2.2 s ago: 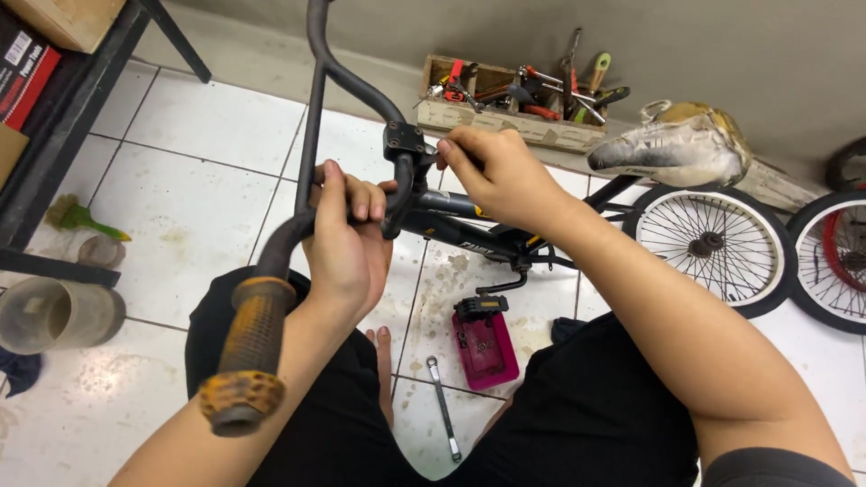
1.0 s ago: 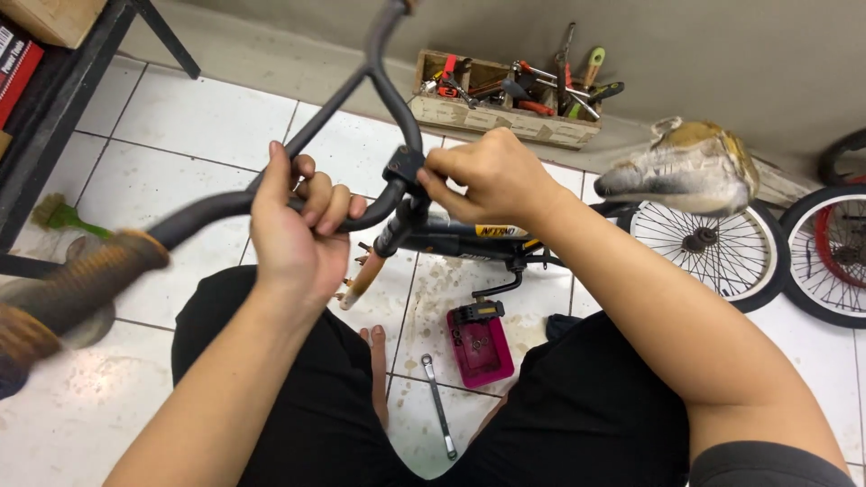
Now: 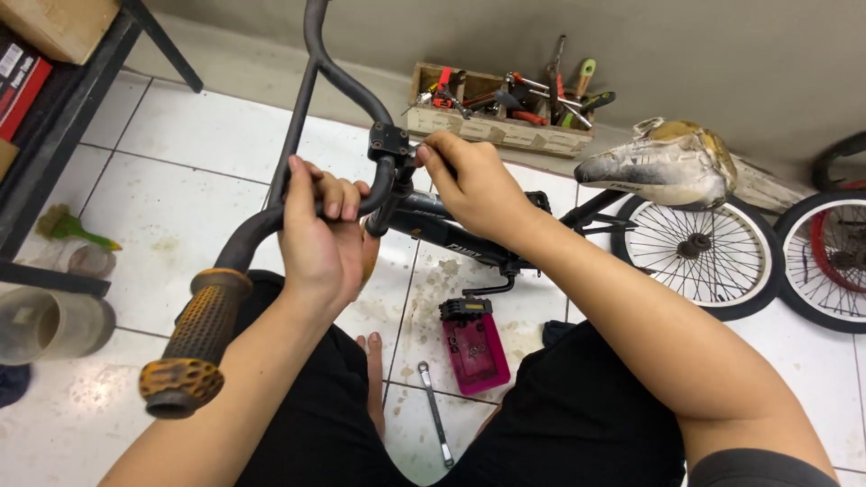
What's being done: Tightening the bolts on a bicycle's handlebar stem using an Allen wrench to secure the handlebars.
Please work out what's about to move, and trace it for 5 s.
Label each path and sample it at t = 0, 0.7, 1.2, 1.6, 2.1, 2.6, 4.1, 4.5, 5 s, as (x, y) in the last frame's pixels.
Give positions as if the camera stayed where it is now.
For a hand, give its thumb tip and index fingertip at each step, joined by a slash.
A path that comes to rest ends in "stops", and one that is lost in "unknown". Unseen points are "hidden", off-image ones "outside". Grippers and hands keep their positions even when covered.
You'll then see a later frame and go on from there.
black BMX bicycle frame with handlebars: (419, 214) (410, 217) (411, 219) (412, 216) (413, 253) (416, 251) (413, 214) stops
silver Allen wrench: (419, 146) (412, 147) (411, 149) (410, 147) (501, 156) (489, 137) (423, 155) (410, 146) (402, 143)
left hand: (284, 157)/(312, 176) (290, 164)/(313, 184) (292, 168)/(314, 186) (290, 167)/(312, 185) (286, 162)/(295, 183) (298, 165)/(305, 183) (290, 174)/(312, 190) stops
right hand: (426, 152)/(421, 163) (417, 154)/(413, 160) (415, 160)/(420, 165) (413, 153)/(419, 161) (409, 211)/(433, 213) (410, 224)/(443, 227) (427, 154)/(420, 154) (415, 147)/(409, 150) (414, 147)/(415, 155)

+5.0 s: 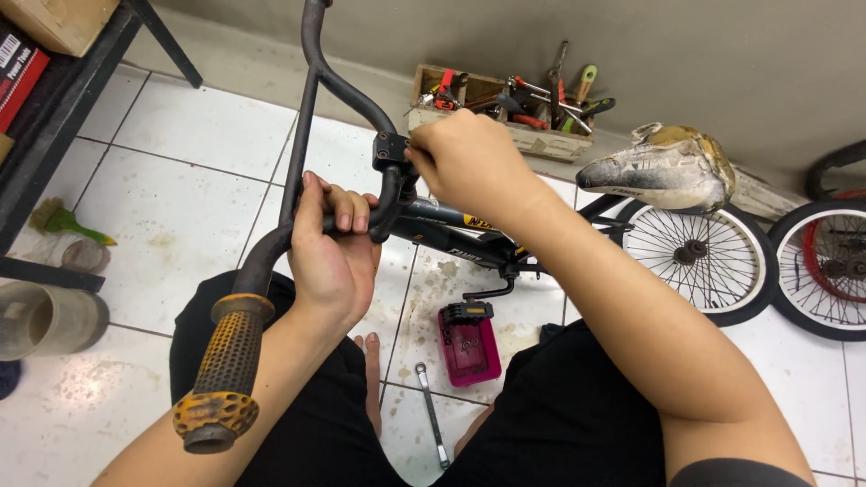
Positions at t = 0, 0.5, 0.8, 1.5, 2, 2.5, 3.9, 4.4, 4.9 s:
black BMX bicycle frame with handlebars: (422, 215) (415, 225) (443, 221) (432, 220) (424, 223) (421, 223) (420, 229) (420, 231) (432, 222)
silver Allen wrench: (410, 146) (419, 147) (425, 148) (427, 152) (415, 149) (414, 148) hidden hidden (420, 159)
right hand: (423, 150)/(423, 158) (426, 161)/(430, 151) (427, 155)/(430, 152) (439, 152)/(431, 156) (425, 159)/(424, 159) (429, 152)/(437, 159) (416, 155)/(425, 163) (419, 154)/(430, 167) (427, 157)/(444, 155)

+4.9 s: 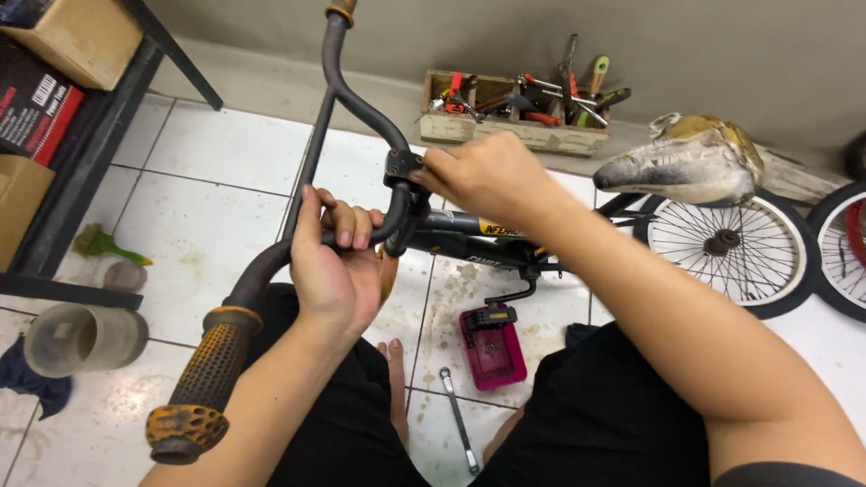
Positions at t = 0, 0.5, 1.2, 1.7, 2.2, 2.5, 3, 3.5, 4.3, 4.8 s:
silver Allen wrench: (421, 165) (431, 164) (490, 242) (418, 164) (426, 168) (423, 157) (483, 246) (417, 167) (465, 127) (490, 246)
left hand: (299, 184)/(321, 203) (291, 179)/(322, 193) (296, 182)/(323, 199) (301, 191)/(326, 208) (271, 183)/(308, 200) (297, 192)/(326, 205) (296, 193)/(324, 207) (289, 190)/(319, 207) (285, 173)/(316, 193) (300, 186)/(330, 200)
right hand: (428, 162)/(445, 160) (432, 168)/(433, 173) (437, 176)/(432, 185) (428, 167)/(437, 178) (434, 177)/(428, 177) (435, 167)/(427, 165) (422, 171)/(421, 166) (429, 177)/(427, 175) (463, 142)/(457, 148) (438, 174)/(431, 169)

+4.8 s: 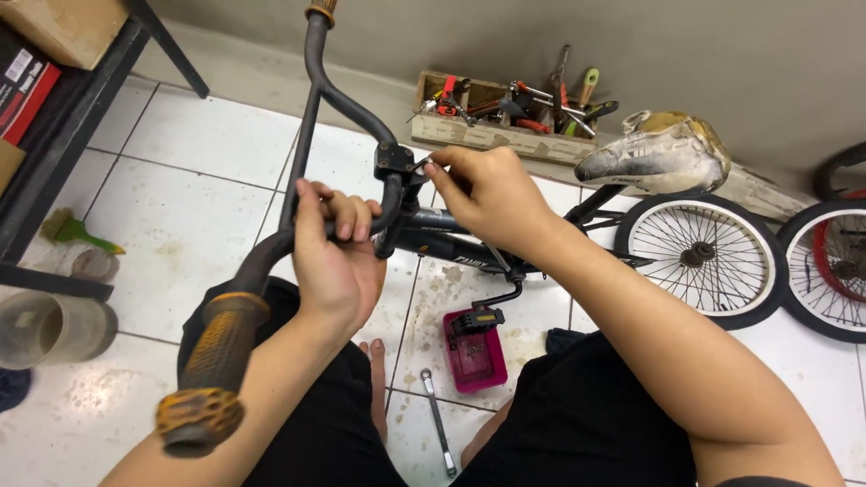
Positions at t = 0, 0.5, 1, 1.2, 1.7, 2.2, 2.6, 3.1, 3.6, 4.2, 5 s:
black BMX bicycle frame with handlebars: (426, 226) (427, 229) (427, 213) (425, 213) (418, 214) (408, 219) (412, 219) (414, 220) (429, 230) (425, 226) (414, 227)
silver Allen wrench: (487, 245) (429, 177) (426, 170) (427, 168) (471, 255) (409, 168) (479, 257) (410, 164) (420, 170) (425, 162) (469, 251)
left hand: (295, 177)/(326, 193) (288, 173)/(316, 190) (306, 186)/(318, 188) (300, 186)/(313, 185) (294, 186)/(308, 183) (304, 191)/(328, 204) (297, 189)/(330, 208) (302, 189)/(331, 210) (289, 187)/(316, 205) (286, 184)/(316, 202) (295, 192)/(327, 211)
right hand: (437, 170)/(430, 165) (440, 177)/(434, 181) (439, 184)/(436, 183) (443, 175)/(438, 175) (426, 169)/(423, 169) (413, 176)/(410, 180) (425, 165)/(420, 171) (420, 174)/(425, 179) (425, 174)/(433, 177) (442, 166)/(432, 166) (420, 175)/(411, 187)

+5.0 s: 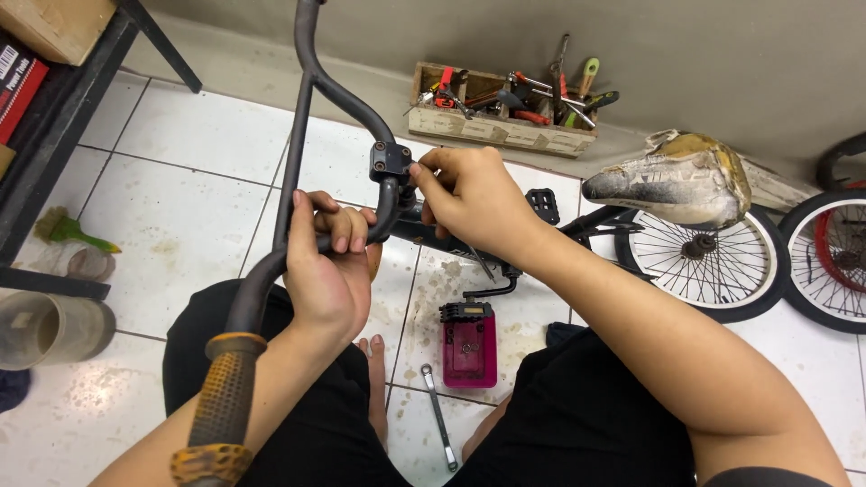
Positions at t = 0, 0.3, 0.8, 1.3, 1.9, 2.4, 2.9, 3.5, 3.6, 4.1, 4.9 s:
silver Allen wrench: (471, 249) (414, 165) (415, 168) (432, 161) (443, 213) (448, 230) (451, 243) (495, 231) (489, 223) (458, 195) (408, 150)
left hand: (294, 189)/(327, 208) (299, 189)/(329, 209) (299, 186)/(329, 207) (290, 185)/(327, 202) (303, 197)/(340, 210) (308, 199)/(344, 211) (311, 201)/(344, 213) (305, 195)/(340, 209) (303, 195)/(339, 208) (306, 194)/(337, 209) (298, 182)/(333, 195)
right hand: (421, 172)/(412, 184) (421, 169)/(422, 170) (428, 187)/(439, 164) (437, 171)/(444, 169) (424, 163)/(429, 179) (418, 161)/(423, 191) (412, 150)/(426, 180) (411, 152)/(419, 155) (406, 157)/(411, 158) (401, 169)/(424, 175) (410, 160)/(401, 156)

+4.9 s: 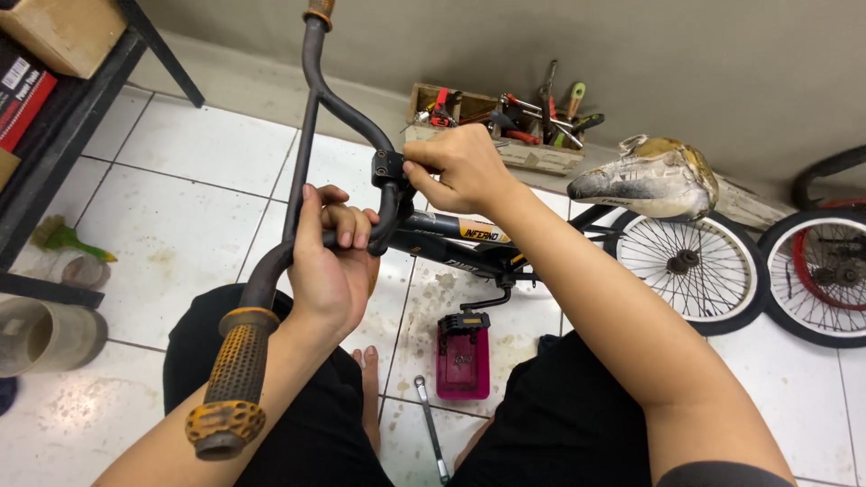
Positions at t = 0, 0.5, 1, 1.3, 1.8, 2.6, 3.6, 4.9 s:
black BMX bicycle frame with handlebars: (425, 227) (434, 244) (432, 236) (425, 227) (423, 226) (427, 226) (440, 251) (421, 227)
silver Allen wrench: (409, 157) (501, 146) (430, 142) (426, 161) (470, 239) (411, 161) (431, 135) (459, 237)
left hand: (303, 185)/(336, 199) (287, 175)/(326, 190) (287, 177)/(326, 182) (306, 190)/(339, 199) (313, 190)/(346, 205) (266, 171)/(323, 195) (260, 172)/(314, 211) (306, 196)/(350, 213)
right hand: (410, 167)/(401, 163) (418, 190)/(430, 191) (437, 134)/(427, 152) (435, 152)/(433, 179) (422, 162)/(423, 192) (419, 161)/(439, 164) (444, 134)/(440, 147) (424, 163)/(417, 182)

